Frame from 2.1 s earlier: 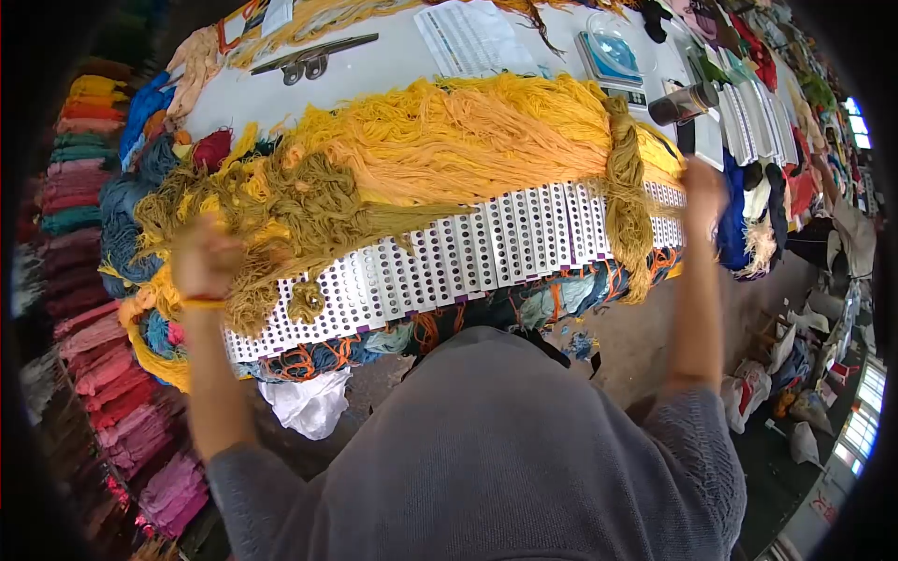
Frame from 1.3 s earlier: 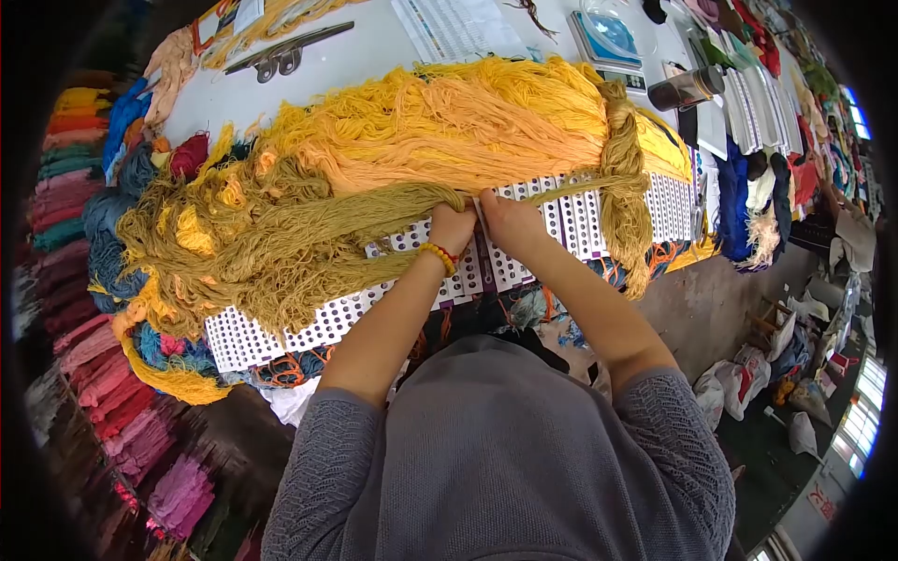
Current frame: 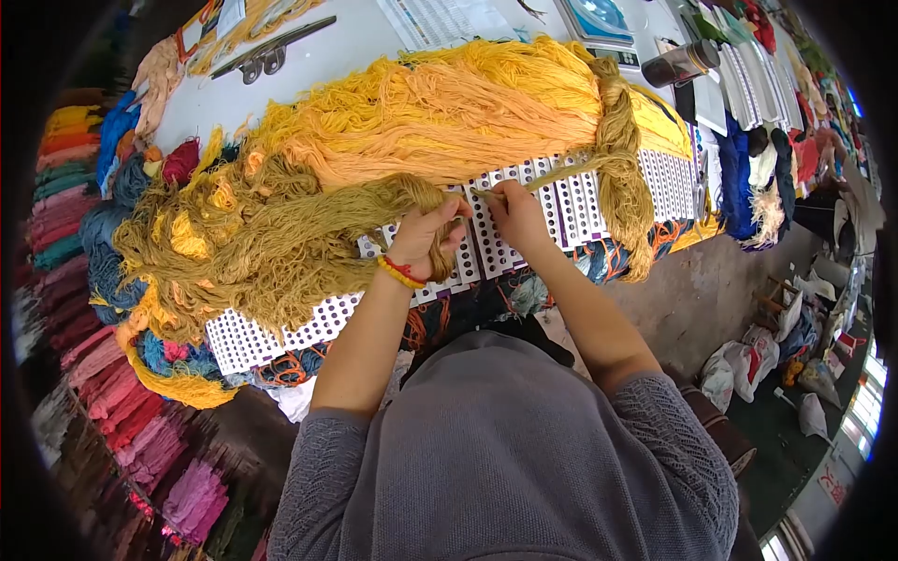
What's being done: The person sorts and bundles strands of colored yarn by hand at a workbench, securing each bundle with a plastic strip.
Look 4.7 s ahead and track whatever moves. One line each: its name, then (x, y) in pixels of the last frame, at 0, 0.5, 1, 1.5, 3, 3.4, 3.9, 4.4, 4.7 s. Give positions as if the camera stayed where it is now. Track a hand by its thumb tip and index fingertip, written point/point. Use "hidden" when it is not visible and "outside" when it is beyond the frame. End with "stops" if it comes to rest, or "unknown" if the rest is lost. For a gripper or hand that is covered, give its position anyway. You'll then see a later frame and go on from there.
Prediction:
olive-green yarn skein: (365, 208) (358, 213) (243, 259) (359, 242) (482, 350) (442, 341) (372, 339) (377, 336) (386, 330)
left hand: (456, 199)/(467, 202) (422, 202)/(435, 208) (184, 231)/(187, 238) (483, 207)/(492, 199) (554, 322)/(572, 303) (510, 314)/(538, 277) (455, 330)/(481, 309) (411, 326)/(493, 290) (436, 336)/(512, 290)
right hand: (491, 199)/(497, 192) (467, 208)/(475, 183) (466, 210)/(473, 186) (477, 229)/(472, 222) (658, 264)/(632, 278) (545, 335)/(533, 335) (489, 329)/(481, 331) (466, 344)/(465, 335) (486, 330)/(480, 326)

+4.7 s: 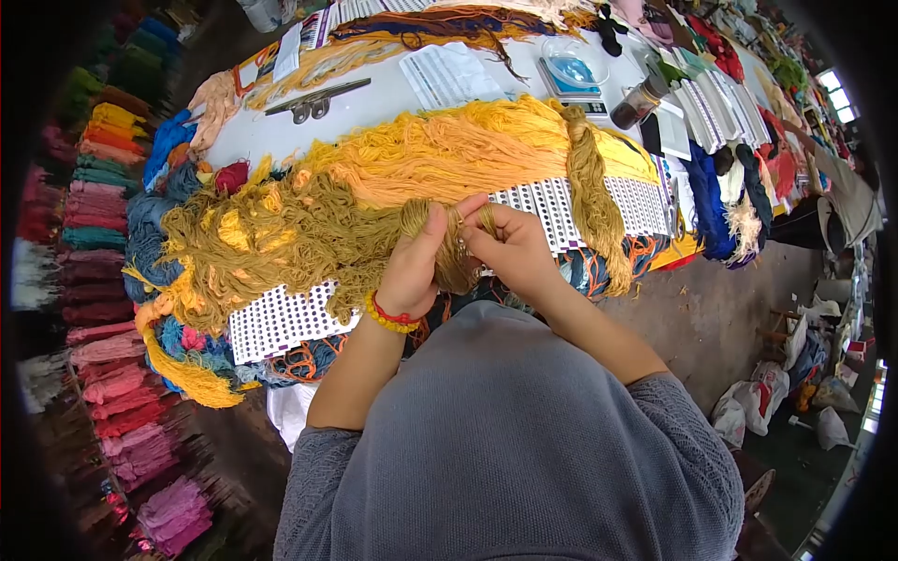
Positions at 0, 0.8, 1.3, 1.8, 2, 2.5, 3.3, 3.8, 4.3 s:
olive-green yarn skein: (401, 222) (385, 228) (379, 230) (392, 230) (393, 228) (395, 234) (339, 207) (394, 205) (396, 206)
left hand: (431, 202)/(480, 203) (420, 212)/(457, 200) (399, 207)/(455, 209) (430, 224)/(455, 217) (435, 233)/(447, 221) (343, 218)/(339, 229) (404, 189)/(414, 193) (476, 207)/(481, 210) (476, 205)/(482, 207)
right hand: (466, 234)/(463, 235) (445, 235)/(443, 233) (453, 239)/(442, 229) (452, 243)/(447, 239) (463, 240)/(461, 242) (537, 147)/(530, 148) (531, 176)/(529, 181) (491, 207)/(491, 202) (486, 207)/(490, 205)

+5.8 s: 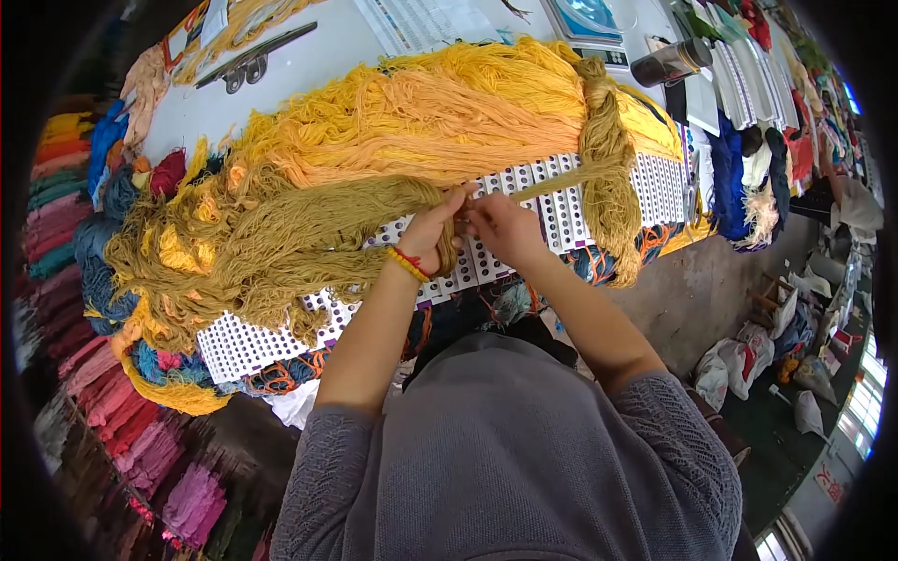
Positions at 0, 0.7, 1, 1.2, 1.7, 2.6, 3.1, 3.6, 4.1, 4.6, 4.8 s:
olive-green yarn skein: (365, 205) (315, 213) (169, 295) (143, 356) (176, 342) (134, 303) (99, 438) (103, 513) (305, 401) hidden (198, 455)
left hand: (458, 190)/(474, 193) (322, 226)/(325, 231) (88, 345)/(89, 335) (57, 413)/(57, 411) (196, 342)/(194, 332) (97, 305)/(101, 304) unknown
right hand: (474, 215)/(483, 210) (460, 212)/(465, 187) (446, 220)/(447, 194) (381, 282)/(361, 265) (187, 219)/(166, 200) (331, 304)/(312, 296) (174, 212)/(158, 204) (152, 423)/(103, 345) (260, 393)/(265, 407) outside/(255, 521) (353, 427)/(334, 369)

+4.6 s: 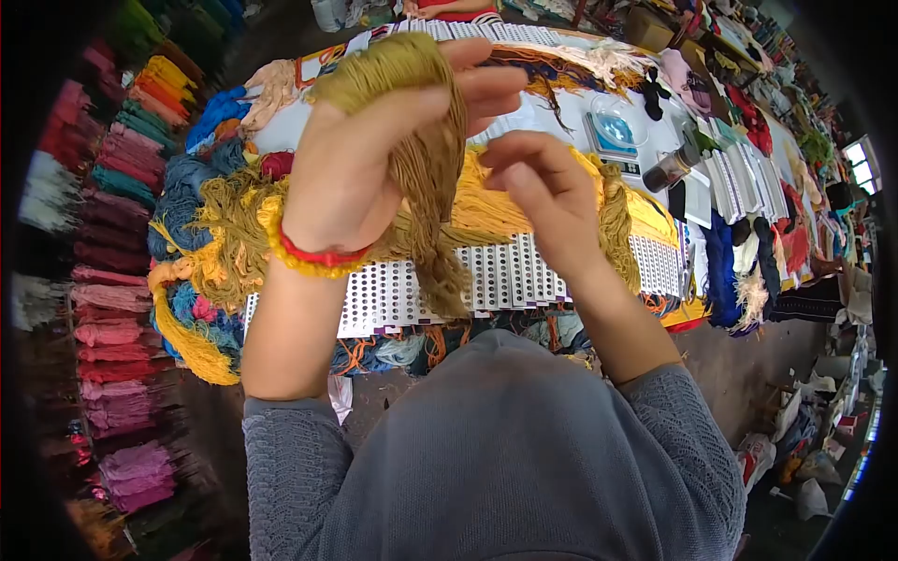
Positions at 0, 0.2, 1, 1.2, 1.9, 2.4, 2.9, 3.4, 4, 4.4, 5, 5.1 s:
olive-green yarn skein: (421, 126) (448, 156) (444, 207) (444, 209) (453, 214) (470, 240) (456, 223) (455, 223) (455, 226) (456, 225) (468, 239) (471, 240)
left hand: (426, 98)/(476, 55) (463, 187)/(500, 139) (479, 211)/(483, 193) (480, 216)/(477, 192) (488, 223)/(486, 197) (455, 205)/(492, 214) (485, 227)/(492, 217) (487, 230)/(490, 226) (487, 236)/(489, 224) (481, 228)/(489, 224) (451, 209)/(489, 215) (453, 210)/(493, 213)
right hand: (499, 179)/(490, 152) (504, 187)/(500, 173) (492, 233)/(489, 232) (494, 237)/(491, 236) (506, 239)/(503, 240) (524, 223)/(505, 222) (495, 239)/(493, 239) (496, 238)/(496, 239) (495, 243)/(496, 244) (499, 239)/(501, 238) (499, 231)/(491, 225) (494, 233)/(489, 228)

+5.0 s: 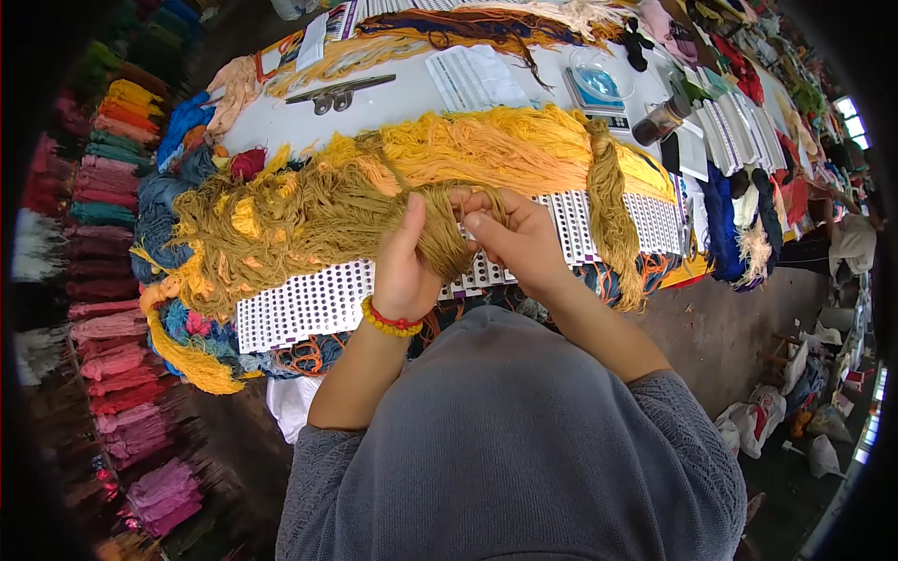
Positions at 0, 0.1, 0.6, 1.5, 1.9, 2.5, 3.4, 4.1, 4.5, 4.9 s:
olive-green yarn skein: (438, 229) (441, 229) (417, 214) (419, 214) (430, 229) (418, 217) (422, 222) (444, 241) (343, 221) (297, 173)
left hand: (413, 198)/(459, 198) (415, 198)/(462, 195) (449, 212)/(457, 200) (448, 211)/(459, 198) (402, 197)/(447, 199) (444, 214)/(454, 201) (449, 223)/(458, 213) (387, 200)/(393, 210) (223, 226)/(228, 225) (127, 235)/(130, 240)
right hand: (472, 215)/(462, 208) (466, 218)/(461, 212) (467, 223)/(461, 218) (471, 218)/(465, 217) (491, 200)/(466, 203) (464, 225)/(462, 226) (476, 226)/(479, 227) (585, 170)/(585, 174) (680, 164)/(677, 167) (807, 189)/(805, 186)

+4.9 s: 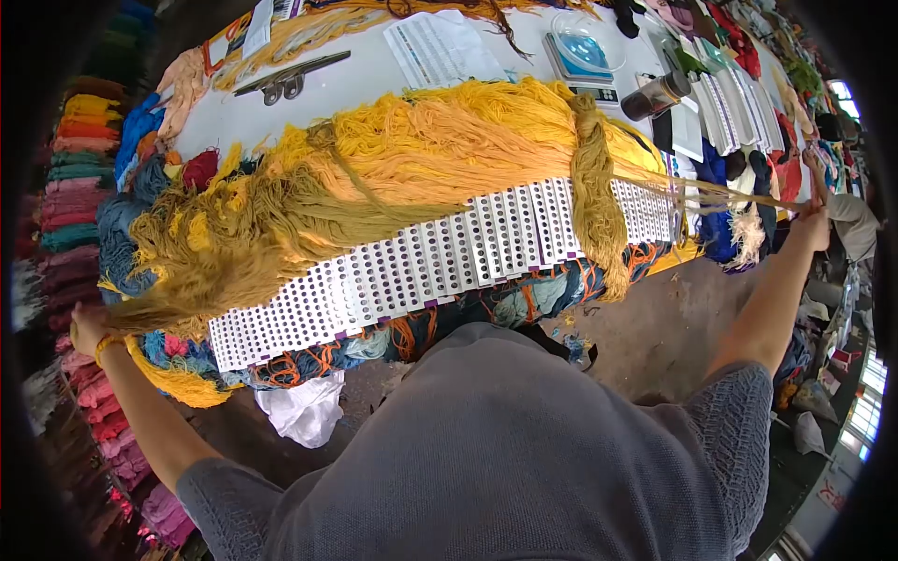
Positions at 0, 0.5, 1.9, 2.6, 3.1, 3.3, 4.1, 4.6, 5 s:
olive-green yarn skein: (196, 292) (375, 214) (407, 201) (412, 199) (414, 203) (418, 201) (387, 203) (279, 225) (457, 239)
left hand: (85, 294)/(90, 297) (464, 206)/(470, 212) (457, 210)/(454, 212) (462, 206)/(456, 212) (474, 194)/(488, 198) (470, 190)/(488, 197) (389, 214)/(387, 219) (241, 197)/(262, 210) (461, 197)/(503, 204)
right hand: (816, 198)/(814, 194) (498, 200)/(499, 199) (495, 209)/(503, 197) (496, 208)/(502, 197) (505, 200)/(509, 200) (489, 216)/(494, 210) (484, 213)/(489, 194) (479, 211)/(487, 195) (507, 224)/(498, 221)

